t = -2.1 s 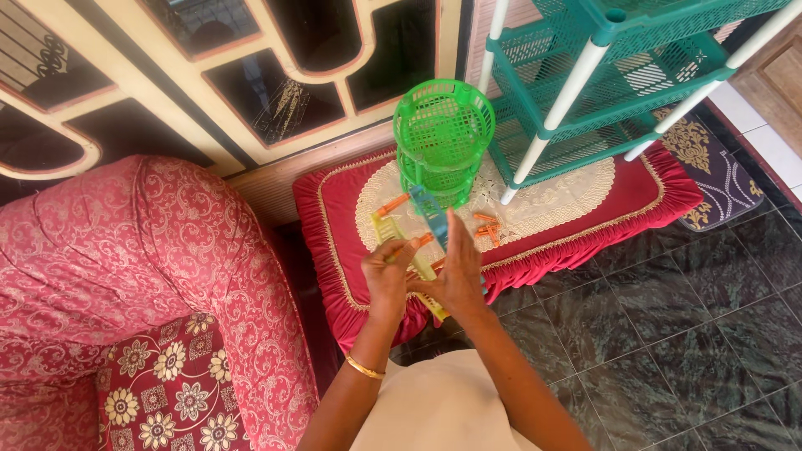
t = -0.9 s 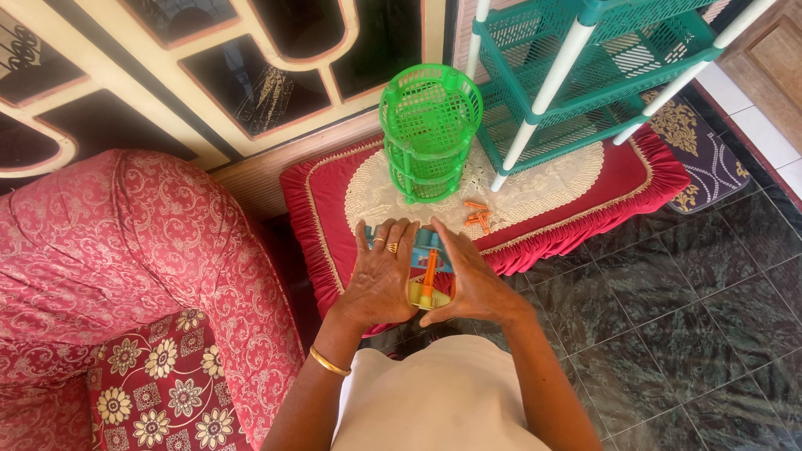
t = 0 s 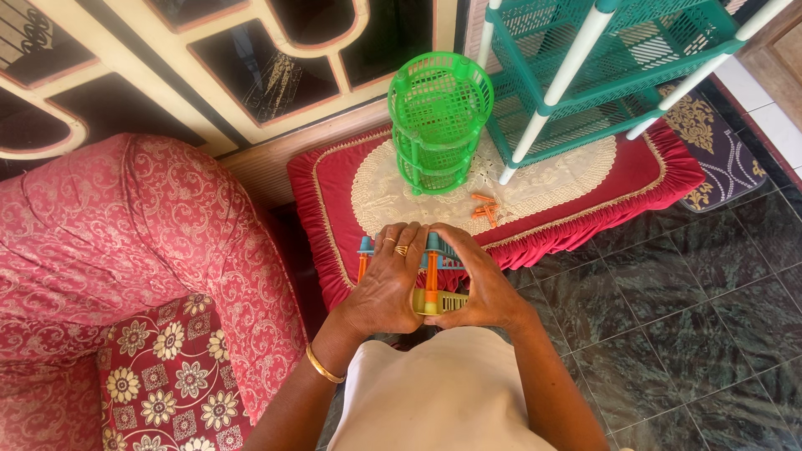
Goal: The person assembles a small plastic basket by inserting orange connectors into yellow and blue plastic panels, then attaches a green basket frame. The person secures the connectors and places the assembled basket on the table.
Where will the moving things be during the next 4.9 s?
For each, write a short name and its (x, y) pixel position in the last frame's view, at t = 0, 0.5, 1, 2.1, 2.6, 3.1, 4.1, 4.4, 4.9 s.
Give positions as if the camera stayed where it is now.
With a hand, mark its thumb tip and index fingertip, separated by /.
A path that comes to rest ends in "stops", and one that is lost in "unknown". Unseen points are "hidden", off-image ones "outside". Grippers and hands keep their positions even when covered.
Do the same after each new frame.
yellow and blue plastic basket assembly: (426, 272) (439, 268) (434, 275) (411, 287) (421, 274) (440, 259) (426, 261) (427, 267) (423, 274)
left hand: (429, 311)/(423, 223) (427, 314)/(395, 217) (419, 300)/(391, 220) (438, 318)/(417, 237) (440, 314)/(397, 231) (390, 265)/(370, 229) (436, 311)/(401, 224) (429, 314)/(401, 218) (433, 314)/(410, 228)
right hand: (430, 321)/(438, 227) (448, 300)/(456, 211) (470, 309)/(474, 214) (432, 324)/(428, 235) (451, 297)/(455, 223) (508, 280)/(504, 208) (435, 300)/(433, 210) (437, 316)/(425, 221) (438, 321)/(425, 230)

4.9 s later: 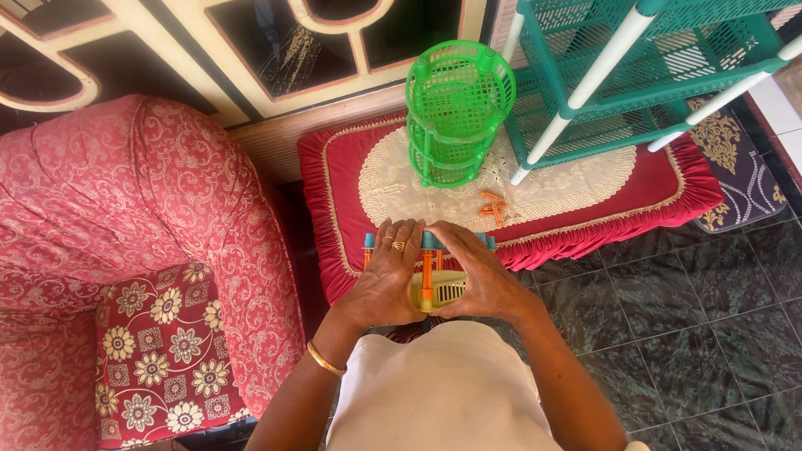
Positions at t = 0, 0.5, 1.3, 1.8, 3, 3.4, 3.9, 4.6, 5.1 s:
yellow and blue plastic basket assembly: (429, 267) (428, 270) (427, 261) (435, 268) (407, 274) (417, 265) (427, 249) (439, 254) (438, 258)
left hand: (435, 308)/(420, 219) (439, 306)/(415, 224) (419, 275)/(385, 208) (433, 282)/(398, 208) (418, 293)/(405, 244) (415, 273)/(389, 233) (420, 271)/(377, 221) (426, 276)/(406, 226) (434, 274)/(413, 226)
right hand: (438, 316)/(435, 223) (438, 310)/(431, 227) (456, 283)/(463, 205) (472, 282)/(483, 200) (421, 313)/(423, 244) (422, 300)/(430, 223) (453, 249)/(447, 222) (435, 302)/(442, 228) (404, 287)/(435, 221)

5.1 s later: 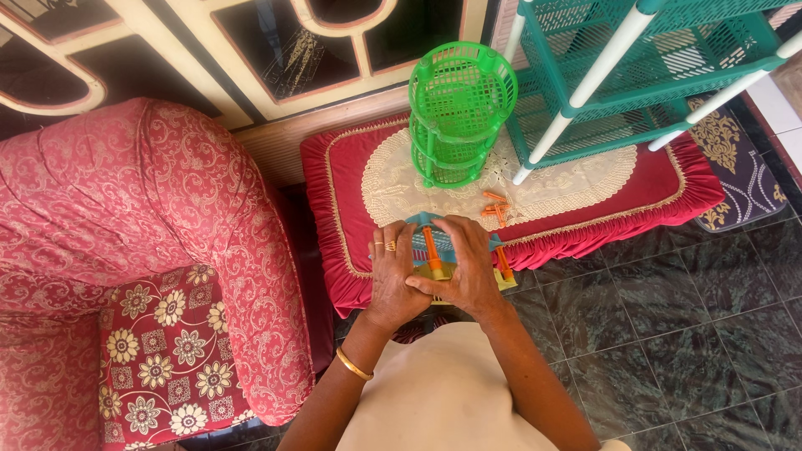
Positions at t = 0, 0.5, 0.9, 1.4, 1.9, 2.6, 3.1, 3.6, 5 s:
yellow and blue plastic basket assembly: (439, 256) (442, 259) (432, 257) (425, 265) (420, 246) (400, 241) (396, 241) (388, 253) (395, 245)
orange connector rod: (500, 214) (500, 214) (500, 214) (500, 214) (500, 214) (500, 214) (500, 214) (500, 214) (441, 194)
left hand: (435, 271)/(413, 224) (433, 278)/(413, 231) (430, 268)/(394, 223) (386, 261)/(372, 227) (395, 276)/(376, 254) (384, 276)/(383, 262) (388, 265)/(373, 248) (415, 253)/(406, 236) (411, 246)/(368, 228)
right hand: (406, 285)/(435, 219) (405, 294)/(435, 229) (408, 289)/(433, 207) (450, 261)/(456, 242) (447, 248)/(448, 244) (418, 251)/(419, 243) (448, 252)/(451, 250) (480, 234)/(488, 224) (433, 202)/(443, 193)

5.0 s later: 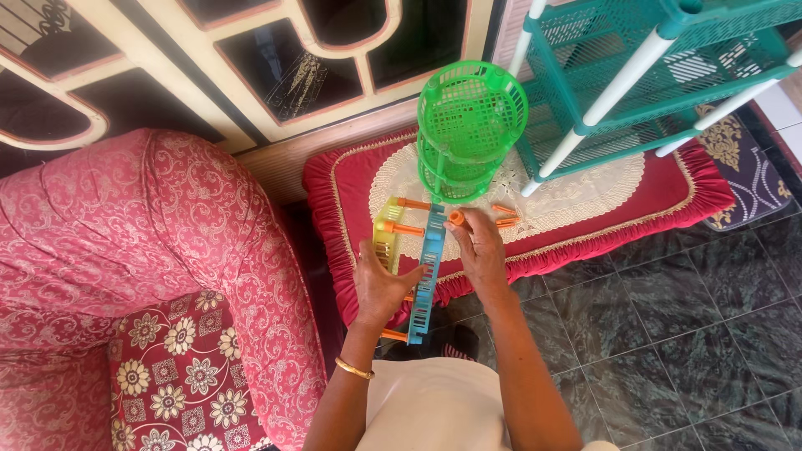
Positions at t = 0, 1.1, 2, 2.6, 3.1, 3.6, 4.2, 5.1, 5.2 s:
yellow and blue plastic basket assembly: (409, 267) (412, 261) (423, 255) (425, 264) (423, 269) (426, 261) (426, 267) (423, 235) (419, 236)
orange connector rod: (460, 222) (465, 240) (481, 242) (480, 241) (475, 240) (478, 247) (478, 241) (471, 266) (466, 267)
left hand: (426, 268)/(381, 251) (429, 268)/(386, 246) (443, 270)/(401, 244) (446, 272)/(405, 247) (443, 269)/(400, 249) (442, 272)/(402, 244) (445, 271)/(404, 251) (448, 240)/(437, 232) (441, 236)/(431, 227)
right hand: (448, 226)/(457, 215) (467, 248)/(464, 236) (488, 243)/(478, 247) (492, 238)/(481, 244) (475, 247)/(478, 233) (482, 242)/(472, 257) (483, 243)/(476, 240) (464, 268)/(459, 262) (462, 272)/(456, 264)

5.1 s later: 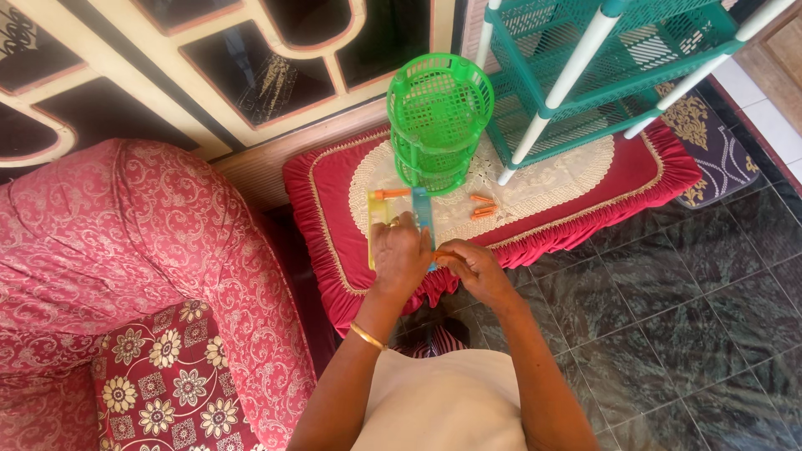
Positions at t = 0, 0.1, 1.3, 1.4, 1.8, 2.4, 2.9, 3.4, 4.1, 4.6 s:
yellow and blue plastic basket assembly: (400, 231) (396, 232) (413, 243) (410, 245) (405, 237) (380, 236) (376, 229) (375, 235) (385, 243) (386, 231)
orange connector rod: (447, 258) (444, 259) (437, 279) (438, 281) (438, 278) (427, 299) (416, 307) (416, 311) (428, 311) (424, 303)
orange connector rod: (484, 208) (484, 208) (484, 208) (465, 211) (460, 178) (425, 211) (430, 234) (424, 236) (437, 237) (438, 237)
left hand: (424, 233)/(412, 226) (418, 231)/(408, 222) (414, 248)/(414, 248) (418, 249)/(415, 255) (418, 239)/(418, 239) (424, 239)/(416, 233) (423, 248)/(410, 247) (419, 246)/(407, 245) (430, 248)/(417, 248) (427, 248)/(415, 244)
right hand: (441, 260)/(435, 255) (440, 264)/(433, 257) (475, 228)/(472, 221) (476, 227)/(474, 220) (466, 211)/(467, 202) (438, 228)/(439, 214) (444, 224)/(435, 238) (437, 235)/(441, 224) (443, 238)/(443, 224) (446, 229)/(434, 241)

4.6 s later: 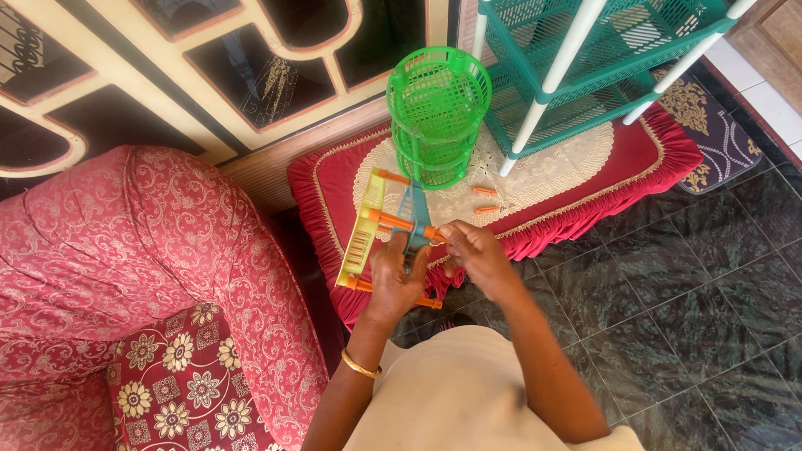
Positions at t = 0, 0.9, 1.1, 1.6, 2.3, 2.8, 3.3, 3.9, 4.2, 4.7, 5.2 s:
yellow and blue plastic basket assembly: (388, 233) (379, 245) (384, 244) (386, 240) (407, 220) (398, 242) (407, 246) (410, 258) (405, 260) (384, 254) (365, 258)
orange connector rod: (427, 302) (422, 308) (426, 309) (425, 309) (436, 286) (439, 300) (460, 289) (440, 299) (432, 308) (418, 327) (393, 353)
orange connector rod: (437, 236) (424, 235) (426, 237) (435, 251) (442, 267) (441, 282) (458, 251) (453, 266) (443, 276) (423, 288) hidden
orange connector rod: (484, 190) (484, 190) (484, 190) (484, 190) (484, 190) (484, 190) (484, 190) (466, 216) (458, 203) (433, 220) (432, 233)
left hand: (429, 248)/(417, 245) (419, 250)/(405, 256) (423, 251)/(409, 254) (426, 261)/(415, 254) (426, 219)/(413, 202) (414, 226)/(414, 224) (420, 256)/(417, 249) (422, 262)/(417, 270) (420, 253)/(415, 264) (416, 237)/(412, 245) (418, 241)/(406, 246)
right hand: (447, 229)/(436, 241) (431, 246)/(432, 227) (434, 242)/(432, 229) (427, 256)/(430, 257) (432, 277)/(441, 265) (432, 280)/(436, 254) (468, 237)/(467, 230) (471, 224)/(470, 215) (459, 213)/(457, 204) (437, 230)/(438, 217) (434, 238)/(435, 226)

